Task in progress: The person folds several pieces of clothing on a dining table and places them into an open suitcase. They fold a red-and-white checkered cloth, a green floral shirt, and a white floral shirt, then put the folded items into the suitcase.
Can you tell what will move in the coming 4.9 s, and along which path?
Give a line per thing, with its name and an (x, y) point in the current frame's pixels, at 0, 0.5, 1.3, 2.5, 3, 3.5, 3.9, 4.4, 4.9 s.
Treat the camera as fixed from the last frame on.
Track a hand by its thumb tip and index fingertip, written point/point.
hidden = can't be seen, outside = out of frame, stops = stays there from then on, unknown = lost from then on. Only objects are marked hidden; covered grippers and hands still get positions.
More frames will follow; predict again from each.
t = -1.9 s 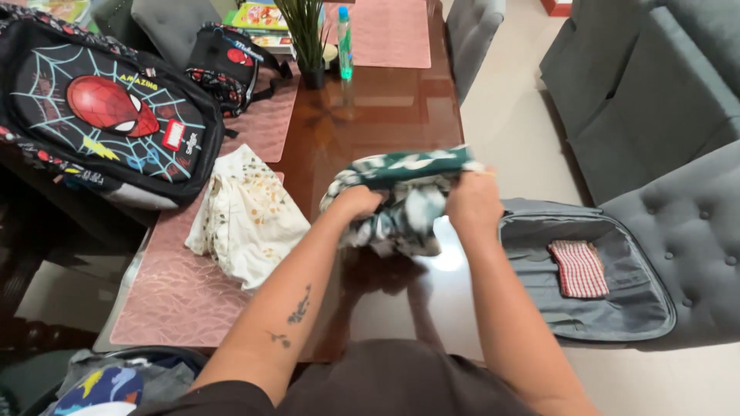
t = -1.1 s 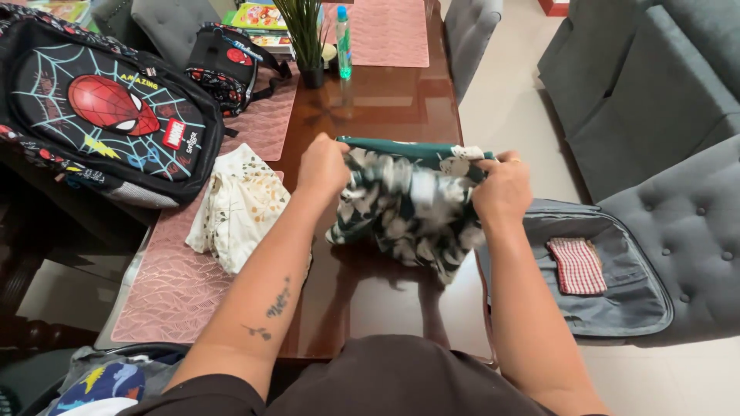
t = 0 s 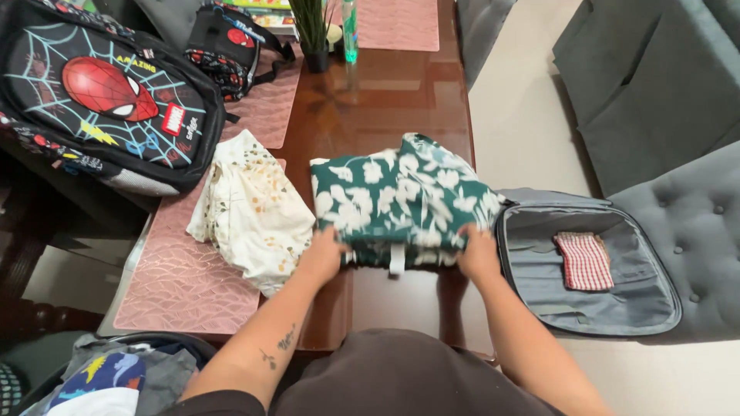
green floral shorts: (402, 206) (397, 230) (398, 229) (404, 208) (407, 255) (396, 238) (395, 242) (381, 239) (365, 250)
left hand: (336, 253)/(349, 257) (335, 281)/(341, 268) (384, 255)/(382, 248) (343, 190)/(315, 186) (332, 182)/(331, 158) (354, 291)/(361, 265) (393, 313)/(405, 274) (348, 241)/(358, 244) (362, 277)/(341, 245)
right hand: (455, 256)/(462, 232) (440, 298)/(442, 285) (426, 264)/(436, 254) (472, 203)/(490, 190) (506, 169)/(505, 162) (481, 269)/(495, 285) (481, 258)/(471, 273) (427, 202)/(428, 177) (372, 324)/(380, 298)

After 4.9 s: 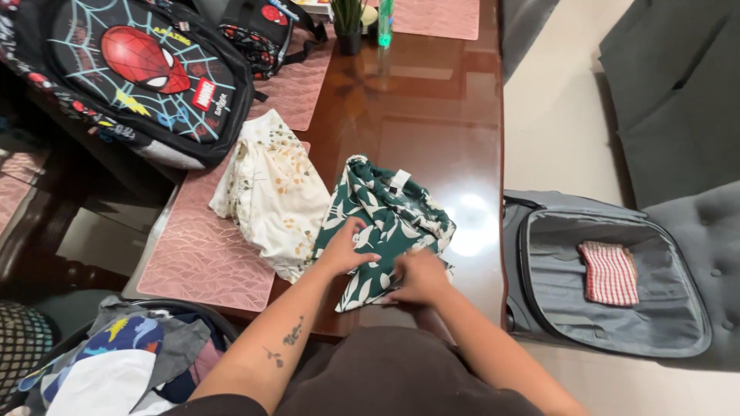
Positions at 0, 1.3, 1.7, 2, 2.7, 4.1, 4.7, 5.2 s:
green floral shorts: (385, 231) (379, 219) (339, 207) (345, 189) (423, 174) (440, 195) (418, 218) (399, 235)
left hand: (379, 258)/(361, 225) (418, 149)/(416, 145) (344, 127)/(360, 133) (323, 118)/(345, 123) (339, 139)/(347, 125) (441, 187)/(385, 169) (422, 219)/(421, 182) (425, 181)/(414, 128)
right hand: (386, 304)/(396, 281) (421, 230)/(415, 193) (407, 210)/(403, 174) (391, 221)/(397, 187) (511, 131)/(537, 98) (482, 163)/(472, 125) (454, 179)/(460, 179) (460, 190)/(451, 153)

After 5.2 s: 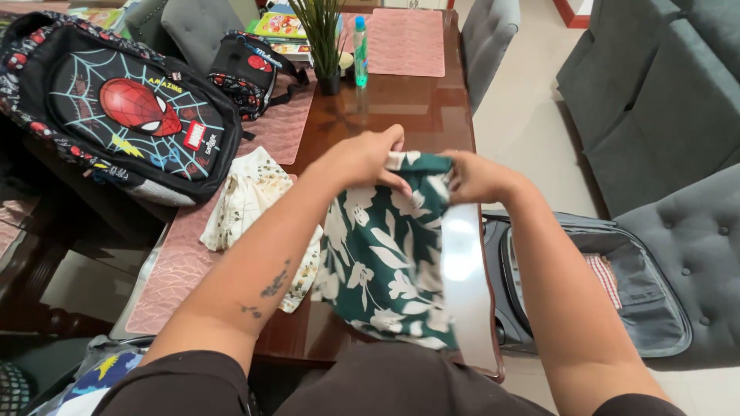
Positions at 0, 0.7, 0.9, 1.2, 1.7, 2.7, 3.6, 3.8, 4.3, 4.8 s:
green floral shorts: (387, 248) (384, 220) (385, 259) (388, 269) (386, 265) (389, 271) (391, 262) (400, 263) (398, 265) (402, 258)
left hand: (408, 196)/(393, 149) (380, 284)/(377, 256) (365, 326)/(380, 284) (352, 321)/(359, 301) (366, 244)/(353, 217) (369, 294)/(366, 262) (358, 324)/(370, 286) (360, 302)/(362, 277) (372, 253)/(368, 238) (383, 228)/(377, 208)
right hand: (440, 203)/(429, 170) (420, 275)/(414, 259) (422, 317)/(414, 298) (414, 317)/(406, 305) (424, 253)/(428, 247) (440, 266)/(450, 257) (438, 296)/(412, 271) (460, 295)/(439, 274) (417, 296)/(402, 281) (418, 291)/(443, 255)

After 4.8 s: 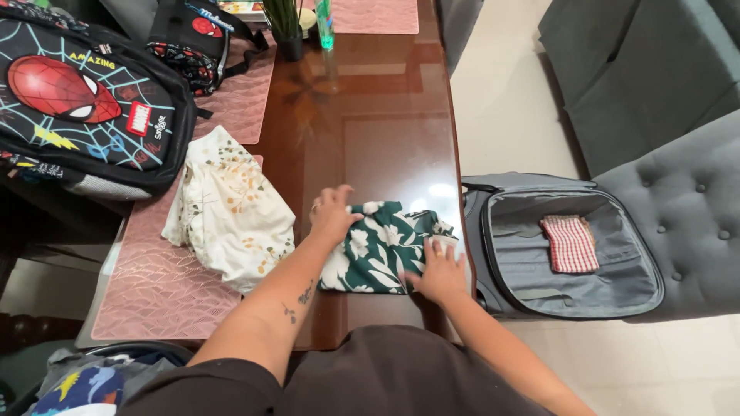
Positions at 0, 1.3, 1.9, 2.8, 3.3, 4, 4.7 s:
green floral shorts: (385, 247) (423, 192) (388, 198) stops
white floral cloth: (229, 208) (229, 208) (240, 215) (375, 239) (379, 195) (368, 261) (377, 261)
left hand: (363, 215)/(356, 194) (340, 246)/(327, 213) (258, 233)/(243, 236) (306, 293)/(299, 265) (209, 169)/(202, 158) (256, 342)/(261, 326) (275, 273)/(266, 263)
right hand: (404, 278)/(428, 238) (401, 239)/(413, 212) (366, 256)/(377, 212) (447, 190)/(443, 163) (540, 86)/(542, 71) (519, 275)/(519, 256) (498, 234)/(491, 210)

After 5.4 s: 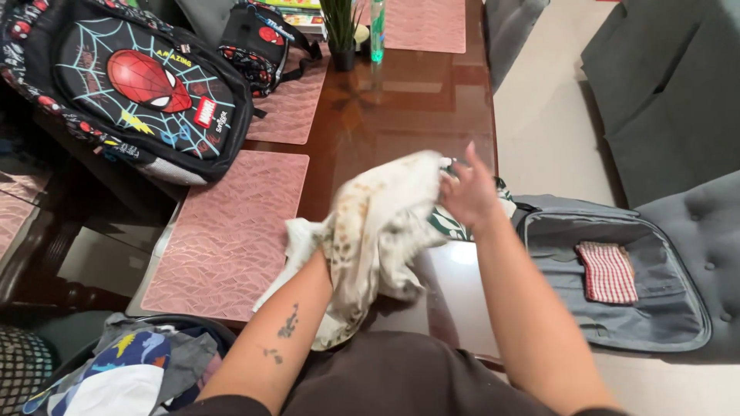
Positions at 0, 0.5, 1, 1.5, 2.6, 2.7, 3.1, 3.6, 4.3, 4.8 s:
white floral cloth: (370, 237) (334, 218) (403, 227) (417, 218) (391, 209) (391, 220) (389, 270) (397, 269) (405, 263) (407, 264)
left hand: (381, 215)/(380, 170) (338, 214)/(344, 184) (344, 164)/(360, 152) (272, 146)/(293, 138) (286, 252)/(278, 245) (293, 284)/(285, 267) (279, 302)/(277, 299) (305, 231)/(298, 234) (309, 206)/(309, 194) (315, 231)/(308, 232)
right hand: (468, 145)/(437, 153) (378, 197)/(366, 211) (453, 125)/(413, 137) (551, 137)/(536, 140) (510, 265)/(521, 249) (501, 290)/(511, 277) (509, 312)/(511, 313) (478, 234)/(477, 237) (503, 208)/(504, 209) (505, 219)/(506, 225)

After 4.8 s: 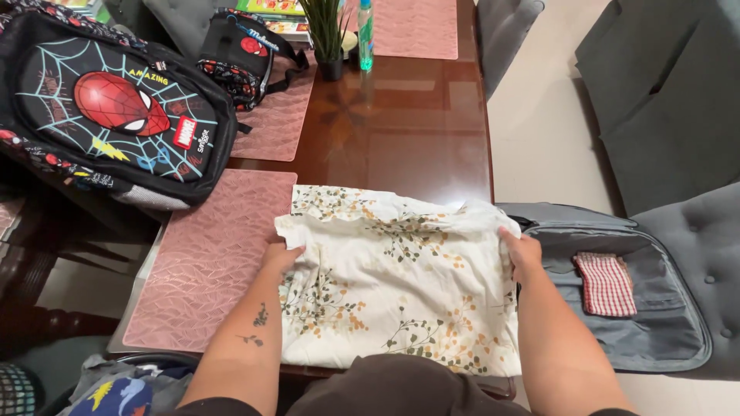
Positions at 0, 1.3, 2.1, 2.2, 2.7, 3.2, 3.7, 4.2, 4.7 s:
white floral cloth: (399, 280) (399, 291) (402, 298) (403, 301) (408, 271) (415, 249) (407, 211) (359, 165) (361, 248)
left hand: (304, 247)/(297, 248) (292, 298)/(280, 293) (315, 223)/(301, 216) (319, 232)/(304, 225) (268, 182)/(269, 185) (186, 161)/(184, 153) (223, 151)/(235, 141) (175, 209)/(182, 209) (242, 291)/(217, 308)
right hand: (499, 230)/(500, 236) (522, 229)/(514, 229) (509, 273)/(503, 277) (507, 276)/(501, 281) (577, 221)/(574, 224) (658, 188)/(660, 189) (594, 107)/(596, 108) (559, 224)/(564, 226) (474, 280)/(490, 285)

